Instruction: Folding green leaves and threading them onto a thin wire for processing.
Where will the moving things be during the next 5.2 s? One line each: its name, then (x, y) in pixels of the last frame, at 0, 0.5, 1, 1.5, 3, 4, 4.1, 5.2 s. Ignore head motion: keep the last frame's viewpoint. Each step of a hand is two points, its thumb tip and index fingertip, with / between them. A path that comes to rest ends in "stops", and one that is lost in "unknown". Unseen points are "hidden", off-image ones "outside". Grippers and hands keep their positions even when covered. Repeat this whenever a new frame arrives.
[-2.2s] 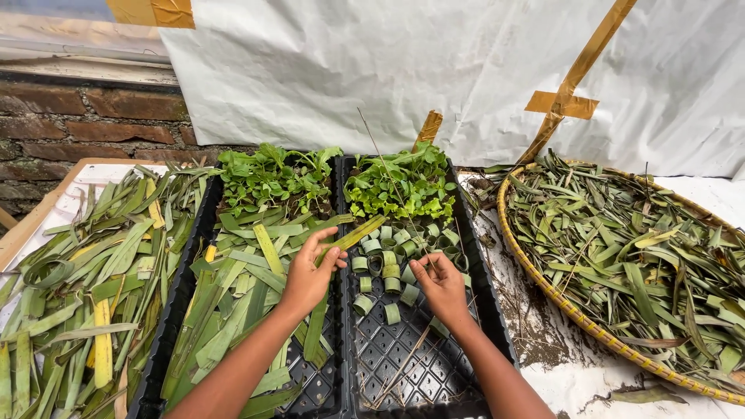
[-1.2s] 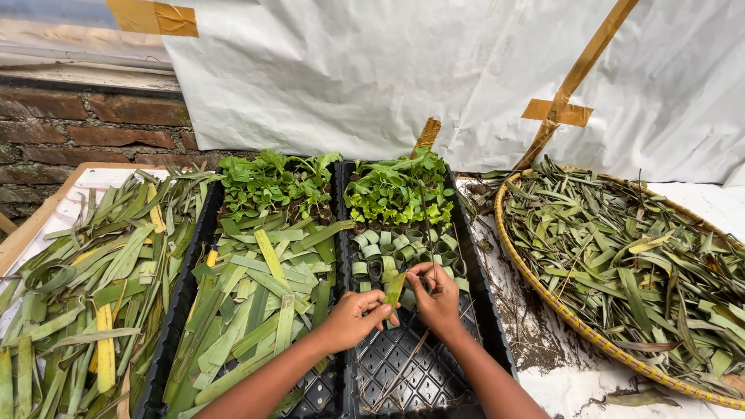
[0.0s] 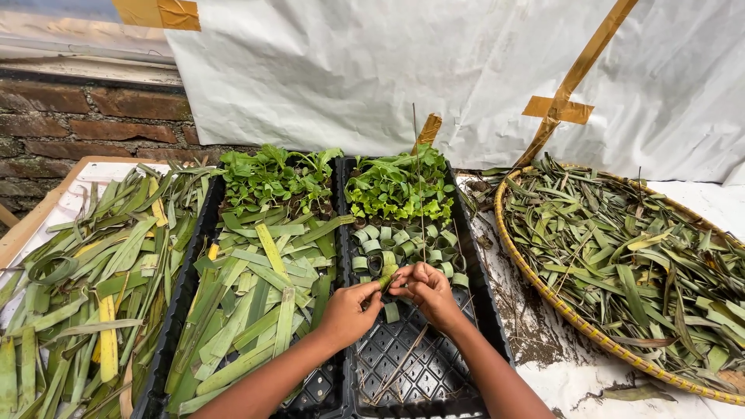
yellow-green leaf strip: (388, 277) (388, 283) (375, 274) (379, 261) (388, 253) (384, 254) (385, 254) (405, 285)
long thin wire-like stick: (419, 196) (408, 195) (367, 282) (383, 200) (379, 203) (400, 191) (413, 187) (398, 216)
left hand: (380, 295)/(388, 299) (387, 299)/(385, 306) (358, 260)/(365, 258) (381, 282)/(383, 286) (383, 290)/(377, 270) (389, 265)/(370, 235) (383, 262)/(366, 230) (397, 293)/(410, 249)
right hand: (409, 288)/(421, 284) (395, 287)/(424, 287) (389, 292)/(416, 305) (409, 266)/(400, 282) (392, 293)/(425, 298) (406, 275)/(429, 289) (408, 273)/(431, 282) (406, 284)/(428, 276)

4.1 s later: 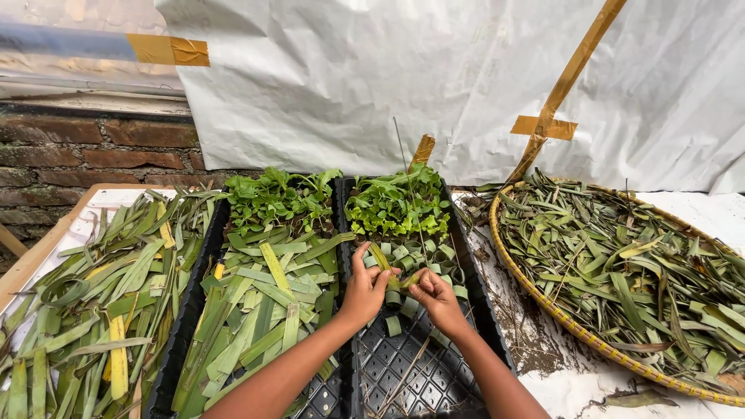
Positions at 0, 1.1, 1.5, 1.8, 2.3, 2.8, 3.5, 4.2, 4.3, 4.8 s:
yellow-green leaf strip: (387, 267) (406, 296) (407, 286) (402, 293) (399, 292) (397, 293) (407, 283) (403, 284) stops
long thin wire-like stick: (411, 201) (398, 230) (434, 198) (401, 208) (400, 209) (380, 247) (411, 205) (406, 207) (411, 206) (396, 212)
left hand: (385, 274)/(368, 244) (400, 303)/(411, 259) (393, 299)/(395, 251) (390, 295)/(379, 248) (389, 288)/(382, 256) (388, 293)/(387, 264) (399, 293)/(399, 261) (398, 298)/(399, 266) (392, 287)/(395, 264) (395, 287)/(390, 262)
right hand: (409, 284)/(432, 293) (408, 296)/(428, 288) (416, 274)/(440, 288) (415, 274)/(435, 296) (402, 290)/(436, 293) (394, 301)/(427, 302) (403, 287)/(440, 294) (401, 288)/(437, 293) (402, 289)/(439, 293) (398, 296)/(434, 294)

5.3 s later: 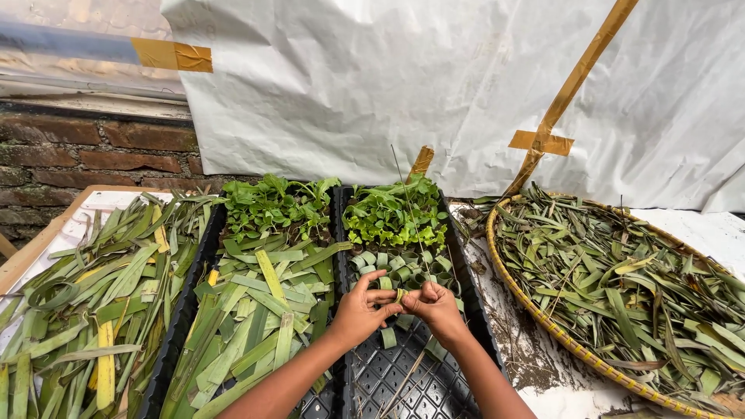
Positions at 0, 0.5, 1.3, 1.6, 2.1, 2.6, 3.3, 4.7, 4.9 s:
yellow-green leaf strip: (400, 296) (394, 298) (401, 296) (401, 282) stops
long thin wire-like stick: (411, 219) (406, 212) (442, 244) (467, 275) (476, 277) (483, 294) (482, 293) (470, 271) (470, 269)
left hand: (400, 309)/(386, 271) (391, 307)/(389, 281) (402, 297)/(394, 282) (400, 288)/(394, 278) (401, 287)/(390, 269) (399, 283)/(392, 268) (399, 284)/(391, 267) (400, 292)/(392, 267) (397, 290)/(383, 269)
right hand: (405, 299)/(433, 299) (404, 307)/(425, 304) (429, 276)/(421, 287) (416, 282)/(411, 277) (412, 284)/(413, 278) (415, 282)/(412, 285) (417, 283)/(418, 284) (414, 280)/(410, 280) (415, 280)/(410, 282)

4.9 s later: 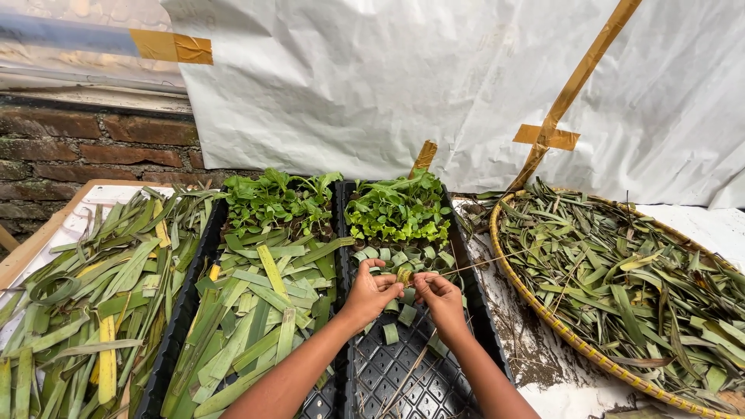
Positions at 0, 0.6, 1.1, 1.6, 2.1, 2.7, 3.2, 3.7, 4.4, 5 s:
long thin wire-like stick: (474, 265) (459, 258) (470, 267) (423, 214) (400, 220) (403, 214) (372, 229) (373, 246) (366, 230) (386, 218)
left hand: (400, 286)/(386, 265) (402, 288)/(386, 266) (399, 284)/(381, 272) (406, 293)/(395, 273) (396, 291)/(402, 275) (399, 279)/(391, 264) (402, 277)/(398, 267) (401, 281)/(392, 262) (399, 280)/(390, 263) (407, 290)/(392, 256)
right hand: (417, 276)/(413, 278) (417, 278)/(411, 289) (418, 282)/(415, 279) (420, 279)/(406, 273) (412, 284)/(406, 296) (415, 285)/(415, 295) (405, 293)/(405, 298) (402, 295)/(412, 271) (405, 295)/(407, 298) (415, 284)/(414, 288)

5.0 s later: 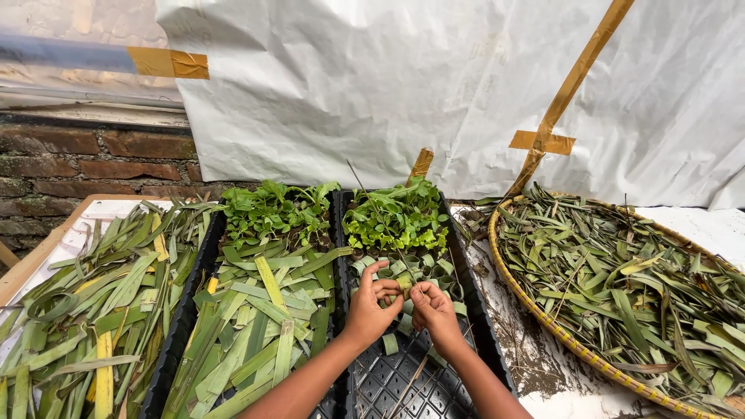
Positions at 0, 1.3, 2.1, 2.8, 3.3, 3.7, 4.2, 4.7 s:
yellow-green leaf strip: (404, 284) (412, 297) (409, 291) (408, 258) (410, 263) (409, 262) (406, 266) (405, 266)
long thin wire-like stick: (382, 226) (390, 224) (384, 225) (385, 199) (392, 206) (426, 201) (441, 204) (496, 270)
left hand: (404, 298)/(389, 265) (410, 305)/(411, 284) (407, 300)/(409, 280) (409, 260)/(399, 236) (411, 271)/(403, 246) (407, 269)/(398, 243) (408, 270)/(399, 253) (404, 268)/(396, 253)
right hand: (412, 292)/(412, 296) (415, 286)/(409, 295) (414, 283)/(412, 294) (416, 251)/(410, 264) (418, 259)/(409, 271) (429, 265)/(410, 270) (435, 271)/(426, 286) (425, 270)/(423, 267)

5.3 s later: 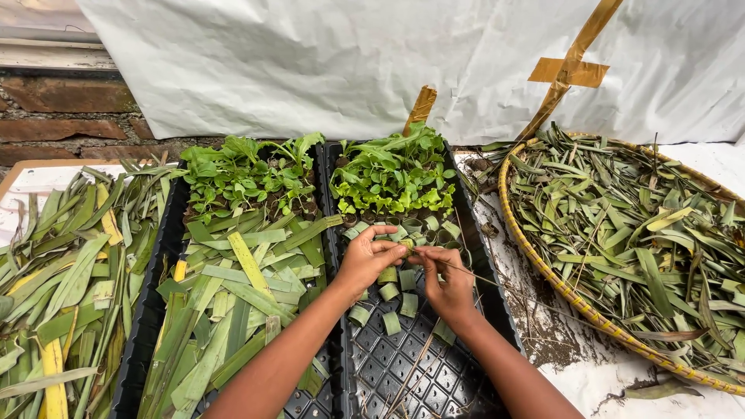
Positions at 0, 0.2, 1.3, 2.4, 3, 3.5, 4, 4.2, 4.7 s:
long thin wire-like stick: (512, 292) (509, 303) (487, 345) (440, 341) (442, 337) (437, 337) (508, 275) (511, 255) (512, 265)
left hand: (404, 250)/(395, 229) (406, 249)/(395, 232) (404, 247)/(392, 232) (407, 252)/(398, 231) (404, 252)/(386, 246) (398, 249)/(373, 249) (398, 249)/(372, 247) (402, 251)/(380, 245) (407, 257)/(403, 235)
right hand: (426, 254)/(428, 253) (424, 258)/(427, 257) (414, 265)/(415, 270) (408, 265)/(410, 273) (405, 261)/(408, 265) (402, 259)/(405, 265) (415, 253)/(416, 253) (420, 251)/(427, 248) (423, 251)/(430, 250)

